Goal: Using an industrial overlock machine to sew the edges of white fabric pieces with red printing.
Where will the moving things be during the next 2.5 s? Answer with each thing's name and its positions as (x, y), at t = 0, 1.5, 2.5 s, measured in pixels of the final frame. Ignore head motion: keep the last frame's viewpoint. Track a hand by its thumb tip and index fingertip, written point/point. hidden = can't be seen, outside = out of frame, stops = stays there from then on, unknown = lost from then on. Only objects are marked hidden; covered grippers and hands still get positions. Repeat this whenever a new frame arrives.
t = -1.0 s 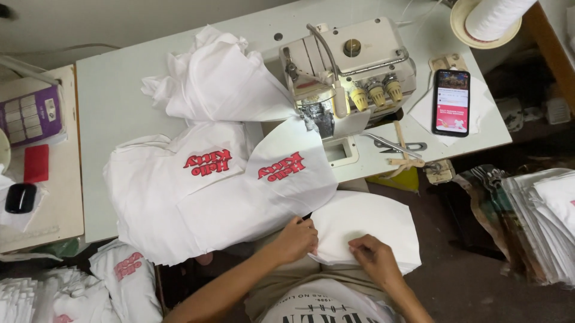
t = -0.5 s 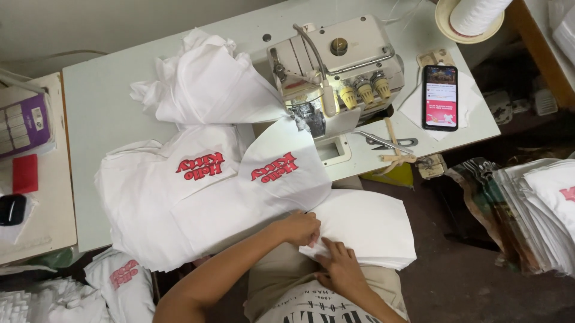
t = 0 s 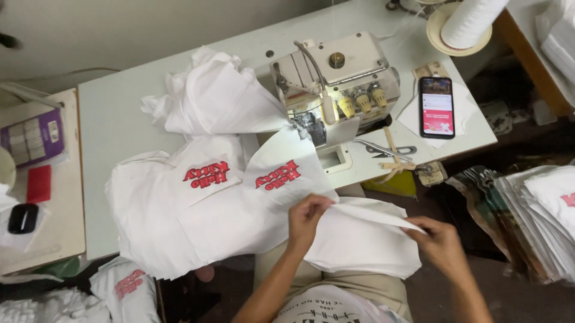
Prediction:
plain white fabric piece: (364, 224) (276, 231) (290, 175)
white fabric piece with red Hello Kitty print: (271, 193) (243, 237) (252, 194)
left hand: (323, 202)/(327, 203) (191, 196)/(187, 190) (295, 148)/(296, 139)
right hand: (401, 230)/(398, 224) (347, 227)/(346, 222) (314, 170)/(312, 169)

